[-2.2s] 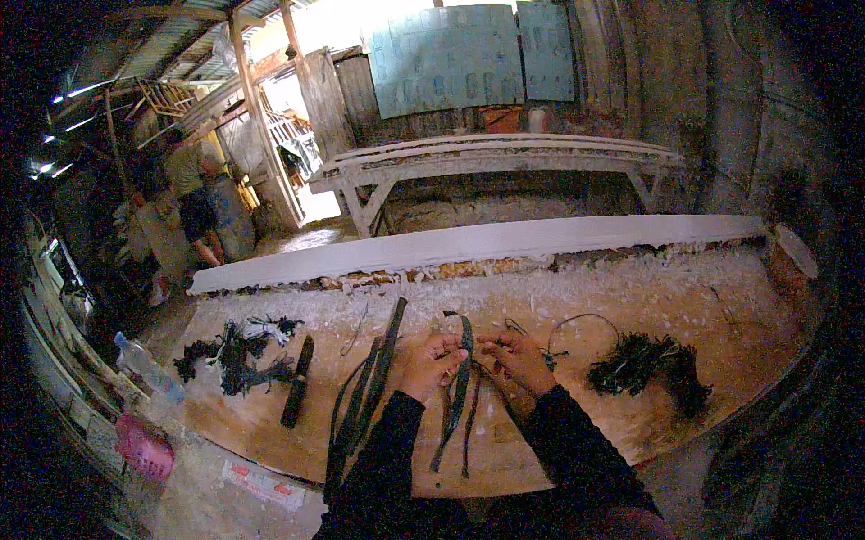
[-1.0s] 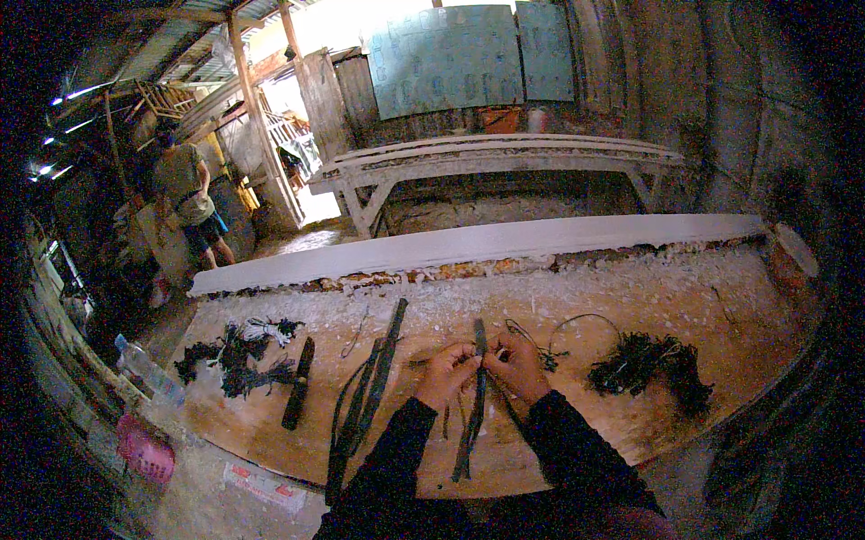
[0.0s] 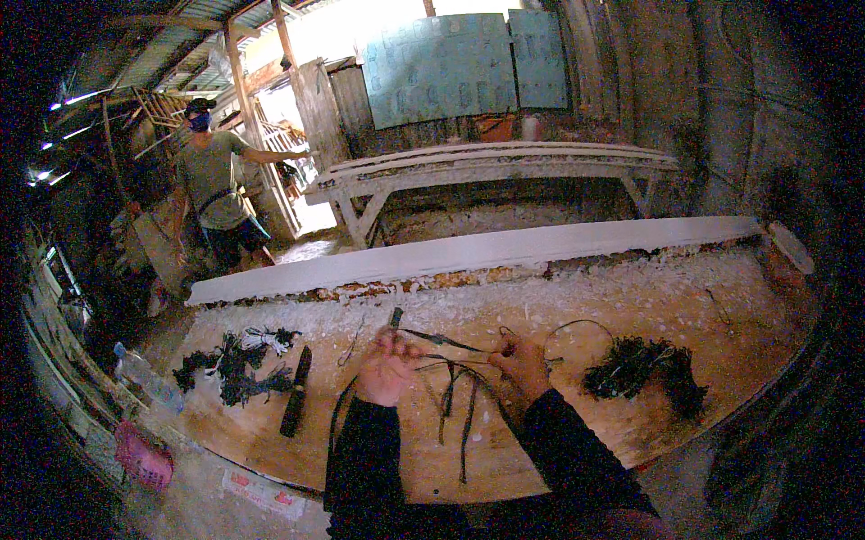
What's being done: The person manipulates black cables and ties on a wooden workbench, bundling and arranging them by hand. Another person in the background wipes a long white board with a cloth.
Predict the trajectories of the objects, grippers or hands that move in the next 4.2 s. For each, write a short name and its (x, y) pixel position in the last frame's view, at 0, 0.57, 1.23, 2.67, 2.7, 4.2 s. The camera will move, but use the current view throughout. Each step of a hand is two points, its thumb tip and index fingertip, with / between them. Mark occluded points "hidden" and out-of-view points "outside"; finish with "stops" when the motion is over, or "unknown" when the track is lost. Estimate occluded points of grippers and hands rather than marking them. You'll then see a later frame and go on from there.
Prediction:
black fibrous strip: (459, 346) (535, 326) (515, 352) (433, 342) (433, 340) (470, 354)
thin black strip: (430, 356) (313, 379) (464, 396) stops
left hand: (380, 339)/(387, 336) (269, 361)/(271, 358) (432, 351)/(424, 331) (368, 346)/(363, 340) (374, 346)/(370, 341) (463, 357)/(462, 355)
right hand: (494, 356)/(501, 355) (538, 323)/(539, 330) (518, 327)/(521, 328) (522, 345)/(517, 345) (528, 338)/(522, 337) (482, 356)/(482, 356)

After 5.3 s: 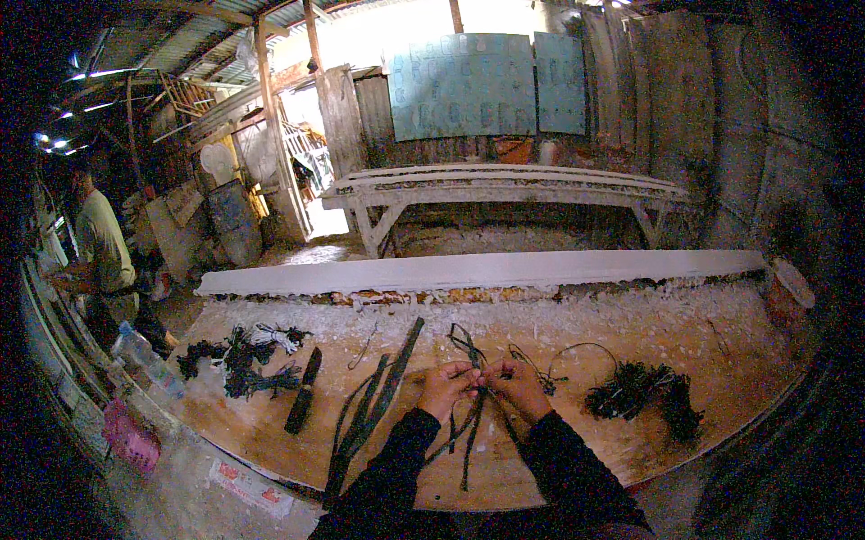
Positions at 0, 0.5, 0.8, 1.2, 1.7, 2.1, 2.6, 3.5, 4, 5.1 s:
black fibrous strip: (478, 367) (464, 359) (465, 360) (466, 360) (464, 360) (463, 357) (474, 357) (496, 366) (489, 374) (495, 384)
left hand: (475, 373)/(475, 369) (466, 365)/(466, 366) (468, 365)/(466, 365) (471, 365)/(471, 367) (469, 365)/(469, 366) (466, 369)/(460, 367) (473, 372)/(465, 368) (478, 372)/(478, 367) (485, 379)/(479, 366) (497, 388)/(479, 360)
right hand: (484, 378)/(485, 377) (484, 385)/(477, 372) (483, 389)/(474, 378) (486, 373)/(485, 370) (484, 377)/(483, 372) (475, 379)/(477, 382) (485, 372)/(484, 372) (491, 373)/(492, 369) (495, 369)/(496, 372) (506, 384)/(509, 379)

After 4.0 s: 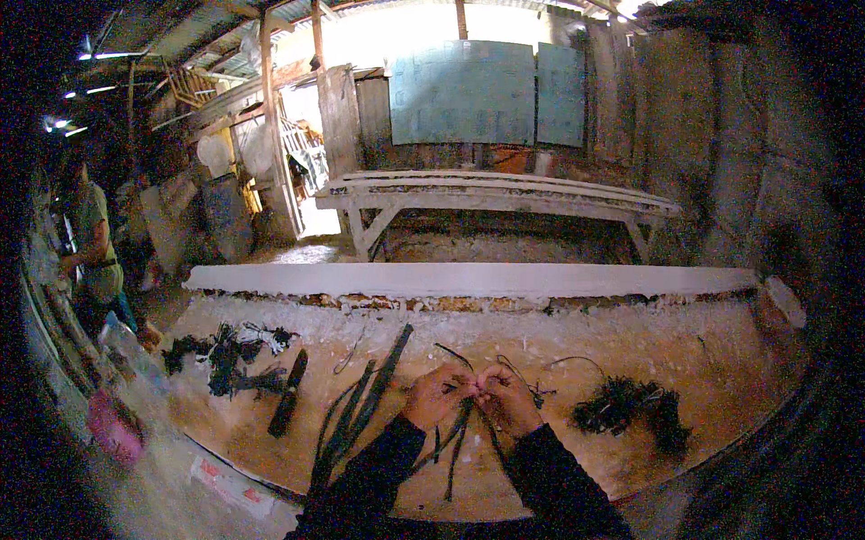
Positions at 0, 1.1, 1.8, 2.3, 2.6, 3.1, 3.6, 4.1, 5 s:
left hand: (473, 390)/(467, 376) (485, 399)/(468, 370) (484, 391)/(484, 386) (487, 398)/(488, 391) (487, 399)/(489, 392) (485, 399)/(489, 394) (484, 397)/(485, 397) (472, 385)/(468, 380) (484, 398)/(486, 391)
right hand: (483, 380)/(484, 383) (494, 396)/(497, 390) (497, 393)/(495, 392) (494, 395)/(498, 394) (492, 395)/(497, 389) (490, 400)/(496, 392) (487, 399)/(493, 396) (487, 396)/(484, 388) (490, 393)/(489, 379)

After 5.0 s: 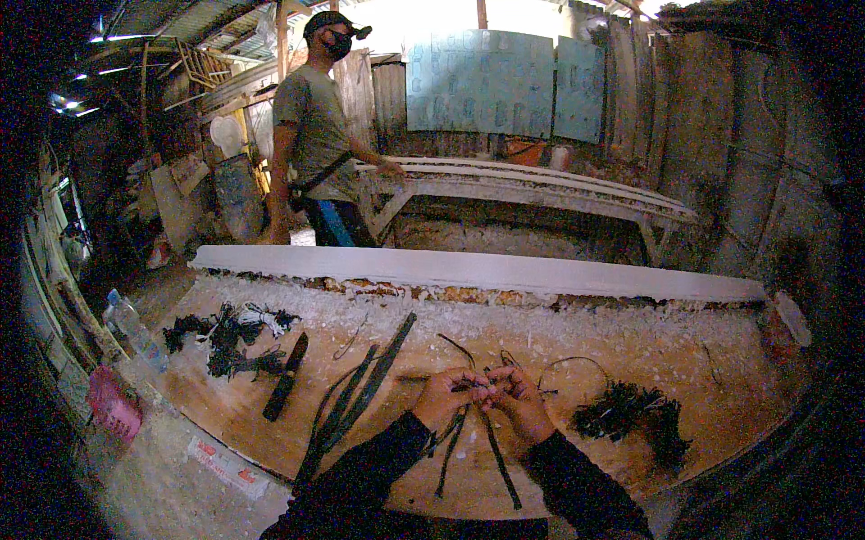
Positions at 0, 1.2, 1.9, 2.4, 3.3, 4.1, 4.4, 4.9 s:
left hand: (484, 393)/(486, 386) (457, 368)/(451, 369) (477, 384)/(475, 361) (466, 379)/(465, 365) (471, 382)/(467, 383) (441, 362)/(434, 357) (443, 366)/(438, 363) (472, 391)/(471, 389)
right hand: (490, 389)/(490, 375) (484, 396)/(491, 383) (489, 387)/(490, 383) (524, 367)/(525, 360) (503, 393)/(502, 383) (497, 390)/(499, 388) (486, 410)/(487, 403) (498, 388)/(513, 385)

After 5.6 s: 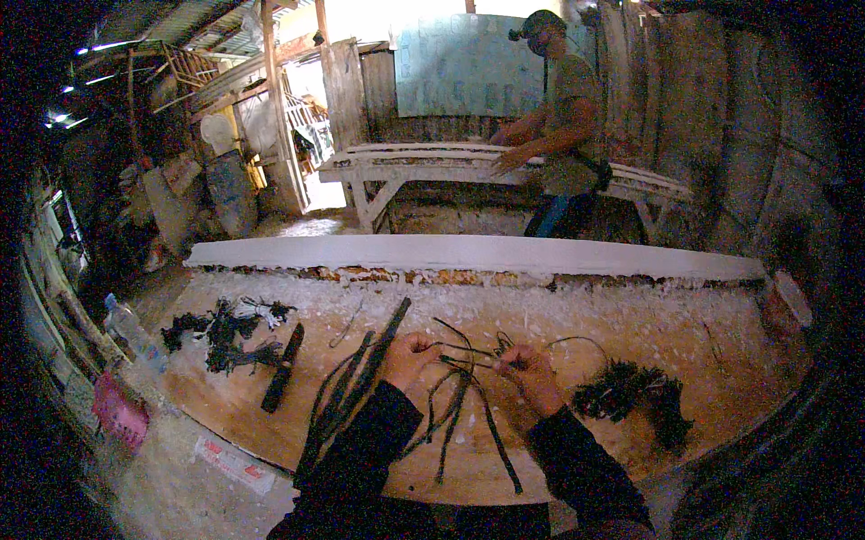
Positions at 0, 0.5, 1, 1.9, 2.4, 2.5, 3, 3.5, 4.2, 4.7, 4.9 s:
black fibrous strip: (468, 355) (462, 367) (492, 392) (463, 365) (486, 374) (483, 352) (451, 367) (495, 401) (453, 370) (477, 370) (469, 353)
left hand: (438, 350)/(432, 350) (444, 356)/(442, 352) (484, 408)/(480, 398) (448, 357)/(446, 352) (482, 389)/(477, 386) (462, 357)/(456, 355) (443, 348)/(437, 342) (488, 414)/(490, 406) (440, 347)/(437, 342) (483, 389)/(478, 382) (448, 349)/(443, 349)
right hand: (499, 371)/(501, 367) (486, 394)/(491, 389) (528, 352)/(534, 352) (482, 392)/(486, 388) (527, 348)/(533, 343) (519, 353)/(525, 348) (462, 421)/(459, 413) (522, 352)/(528, 342) (466, 407)/(464, 400) (531, 343)/(541, 339) (501, 370)/(508, 364)

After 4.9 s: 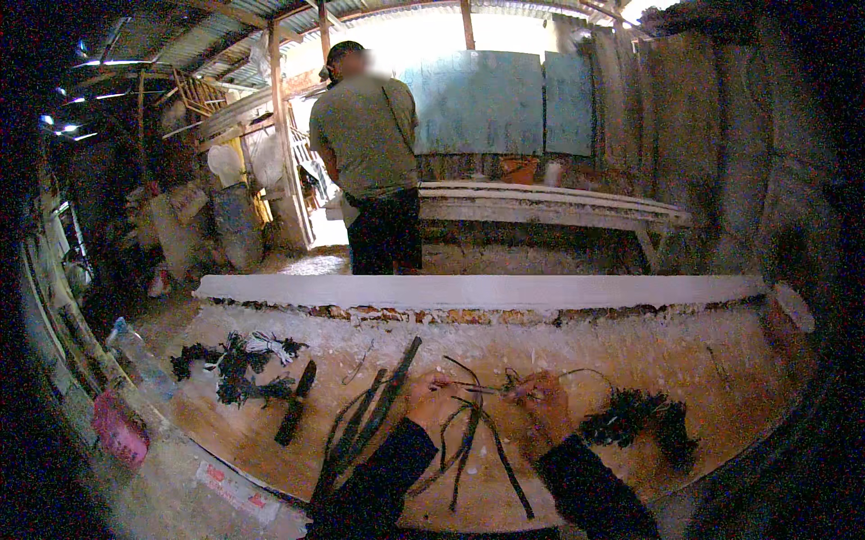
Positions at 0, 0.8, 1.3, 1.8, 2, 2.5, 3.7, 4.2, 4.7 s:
black fibrous strip: (478, 389) (482, 412) (483, 391) (474, 405) (495, 413) (499, 420) (497, 412) (487, 389) (468, 406)
left hand: (458, 385)/(453, 385) (478, 420)/(475, 413) (462, 394)/(457, 394) (459, 398)/(459, 393) (491, 424)/(490, 418) (503, 427)/(497, 424) (498, 428)/(500, 422) (462, 390)/(455, 389) (455, 390)/(454, 387)
right hand: (511, 403)/(517, 398) (508, 405)/(513, 405) (516, 399)/(520, 390) (495, 422)/(497, 417) (514, 403)/(524, 399) (534, 384)/(538, 379) (520, 396)/(525, 391) (520, 393)/(522, 389) (476, 448)/(473, 443)

